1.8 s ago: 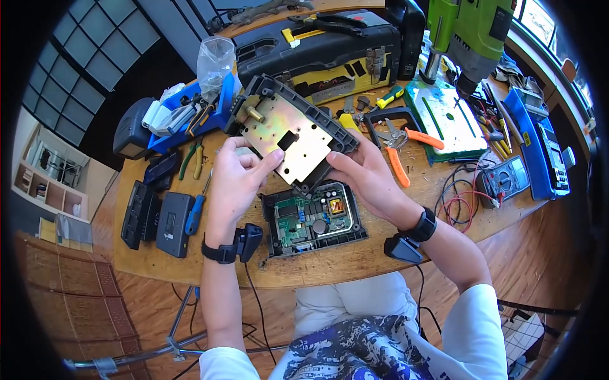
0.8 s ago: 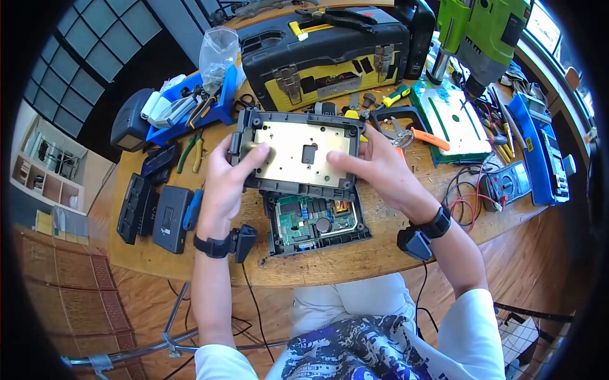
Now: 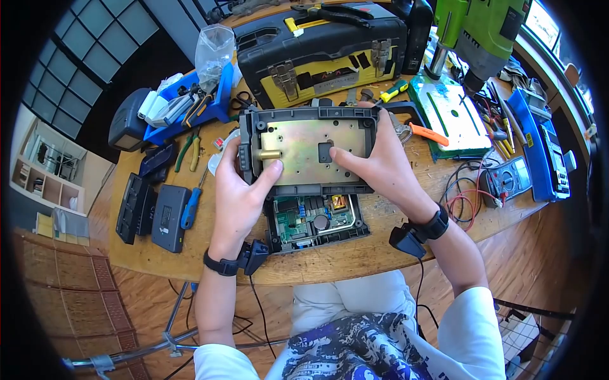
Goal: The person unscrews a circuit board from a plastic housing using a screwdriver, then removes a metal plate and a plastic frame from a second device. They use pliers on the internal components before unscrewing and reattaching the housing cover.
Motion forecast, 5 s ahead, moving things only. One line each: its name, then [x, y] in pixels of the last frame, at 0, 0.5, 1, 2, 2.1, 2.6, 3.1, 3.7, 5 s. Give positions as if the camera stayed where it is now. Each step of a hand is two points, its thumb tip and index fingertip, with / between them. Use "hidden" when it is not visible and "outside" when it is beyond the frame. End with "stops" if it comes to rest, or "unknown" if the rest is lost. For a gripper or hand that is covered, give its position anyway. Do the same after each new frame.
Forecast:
gold perforated metal plate: [312, 151] [308, 145] [299, 146] [285, 169] [286, 172] [300, 156] [305, 153] [294, 153] [295, 150]
black plastic housing cover: [308, 151] [304, 148] [296, 148] [274, 171] [275, 171] [287, 159] [289, 155] stops
left hand: [282, 163]/[260, 135] [281, 151]/[268, 126] [276, 134]/[270, 123] [245, 134]/[264, 136] [245, 134]/[263, 136] [250, 132]/[259, 133] [248, 132]/[255, 131] [252, 134]/[258, 133] [257, 137]/[259, 133]
right hand: [331, 152]/[366, 107] [305, 179]/[303, 104] [301, 170]/[300, 118] [320, 197]/[275, 202] [326, 200]/[277, 208] [308, 193]/[309, 123] [334, 186]/[318, 125] [320, 187]/[309, 132] [291, 172]/[289, 121]

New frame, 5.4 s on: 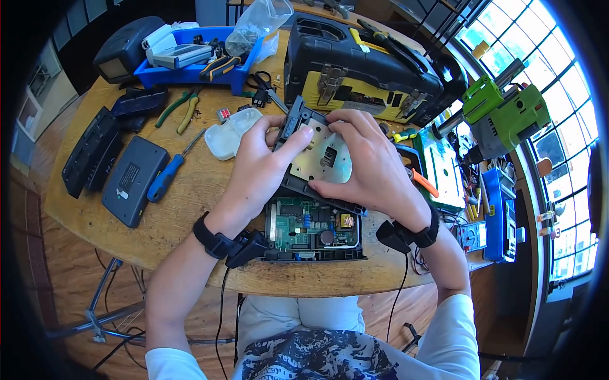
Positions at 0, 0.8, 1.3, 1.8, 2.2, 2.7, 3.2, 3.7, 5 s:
left hand: [309, 130]/[298, 124] [314, 136]/[299, 131] [308, 130]/[295, 130] [313, 135]/[299, 132] [318, 143]/[302, 128] [319, 145]/[300, 123] [317, 148]/[300, 121] [318, 144]/[299, 124] [318, 138]/[309, 137]
right hand: [320, 179]/[334, 127] [325, 178]/[345, 133] [319, 176]/[338, 151] [325, 184]/[342, 145] [330, 185]/[348, 140] [331, 187]/[346, 133] [332, 186]/[348, 131] [327, 184]/[346, 136] [332, 187]/[342, 139]

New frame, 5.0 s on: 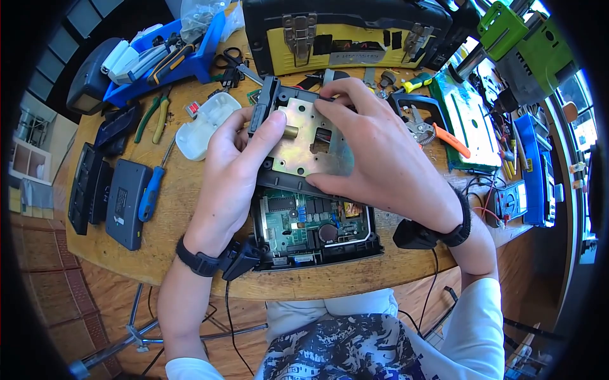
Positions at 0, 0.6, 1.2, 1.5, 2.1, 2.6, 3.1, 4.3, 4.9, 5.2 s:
gold perforated metal plate: [322, 142] [325, 143] [324, 144] [323, 151] [344, 148] [395, 114] [362, 109] [358, 154] [355, 151] [350, 151]
black plastic housing cover: [317, 142] [320, 143] [318, 161] [318, 161] [336, 158] [330, 152] stops
left hand: [279, 113]/[277, 112] [278, 113]/[277, 109] [269, 119]/[288, 116] [263, 108]/[295, 122] [297, 128]/[304, 130] [285, 118]/[293, 129] [282, 116]/[289, 120] [284, 118]/[288, 123] stops
right hand: [321, 171]/[322, 104] [328, 172]/[326, 105] [329, 167]/[324, 121] [327, 182]/[312, 110] [352, 167]/[336, 118] [409, 159]/[386, 37] [378, 151]/[395, 36] [396, 199]/[388, 111] [397, 201]/[391, 109] [393, 204]/[386, 126]

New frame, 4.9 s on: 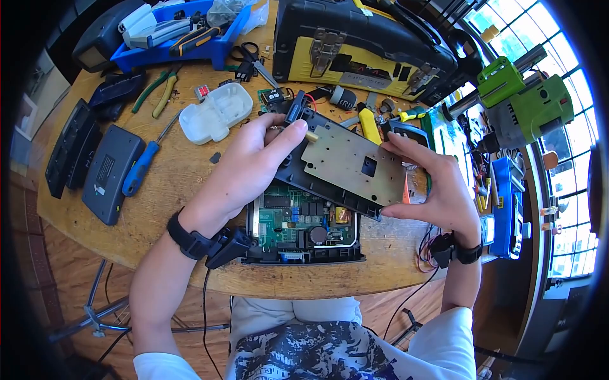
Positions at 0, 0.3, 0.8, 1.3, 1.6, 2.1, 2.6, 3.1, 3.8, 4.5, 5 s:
gold perforated metal plate: [355, 164] [351, 164] [353, 163] [354, 165] [354, 165] [350, 164] [352, 161] [359, 132] [359, 140] [358, 148] [358, 153]
black plastic housing cover: [338, 162] [337, 162] [340, 162] [341, 164] [340, 164] [338, 164] [342, 160] [344, 131] [349, 139] [351, 147] [351, 150]
left hand: [303, 121]/[299, 128] [305, 121]/[303, 129] [305, 122]/[301, 128] [307, 124]/[303, 127] [307, 123]/[303, 127] [306, 122]/[302, 127] [308, 125]/[303, 120] [290, 109]/[281, 96] [324, 150]/[309, 114] [319, 163]/[306, 127] [317, 167]/[305, 129]
right hand: [386, 214]/[393, 134] [382, 216]/[386, 147] [384, 216]/[386, 149] [385, 219]/[383, 156] [382, 219]/[377, 154] [381, 220]/[370, 155] [381, 209]/[373, 149] [395, 162]/[402, 120] [396, 164]/[393, 136] [391, 170]/[400, 143] [389, 172]/[398, 146]

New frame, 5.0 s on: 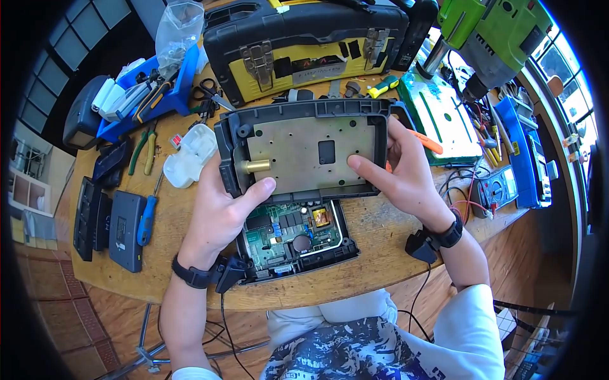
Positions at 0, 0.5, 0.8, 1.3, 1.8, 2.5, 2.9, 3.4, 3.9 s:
gold perforated metal plate: [312, 154] [313, 154] [316, 157] [317, 160] [319, 158] [335, 157] [339, 158] [289, 107] [284, 168]
black plastic housing cover: [304, 154] [302, 153] [305, 154] [311, 156] [314, 156] [337, 158] [350, 168] [345, 172] [348, 178]
left hand: [272, 182]/[257, 148] [275, 183]/[257, 146] [278, 185]/[262, 148] [281, 187]/[264, 155] [284, 187]/[264, 152] [310, 194]/[340, 112] [311, 196]/[325, 113] [318, 179]/[290, 77] [317, 221]/[298, 113]
right hand: [352, 162]/[357, 130] [352, 159]/[358, 125] [348, 161]/[356, 127] [349, 162]/[358, 128] [350, 158]/[357, 128] [362, 146]/[363, 136] [380, 126]/[375, 145] [374, 135]/[370, 156] [368, 147]/[375, 165]

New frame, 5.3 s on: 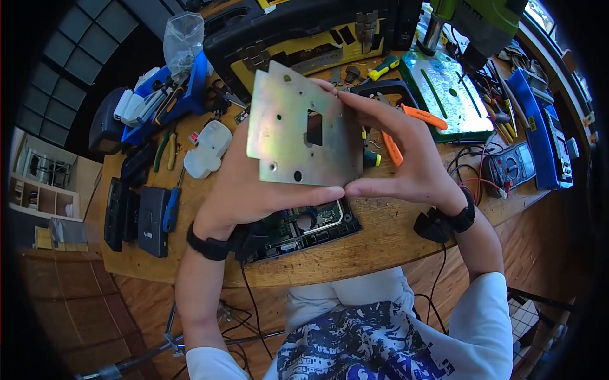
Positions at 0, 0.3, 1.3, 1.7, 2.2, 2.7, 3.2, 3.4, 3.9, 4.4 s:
gold perforated metal plate: [306, 131] [326, 114] [319, 141] [319, 144] [314, 140] [314, 151] [309, 161] [311, 151] [294, 152] [296, 156]
black plastic housing cover: [306, 160] [306, 160] [286, 153] [279, 152] [277, 155] [276, 156] [276, 157] stops
left hand: [335, 198]/[315, 96] [267, 202]/[251, 91] [265, 209]/[243, 122] [266, 203]/[239, 110] [266, 201]/[242, 113] [266, 202]/[242, 115] [266, 202]/[243, 116] [266, 203]/[243, 116] stops
right hand: [346, 197]/[346, 95] [361, 172]/[369, 89] [354, 180]/[350, 106] [353, 181]/[349, 107] [349, 173]/[341, 103] [362, 137]/[360, 113] [350, 160]/[366, 163] [353, 156]/[369, 160] [339, 162]/[345, 163] [340, 178]/[340, 169]

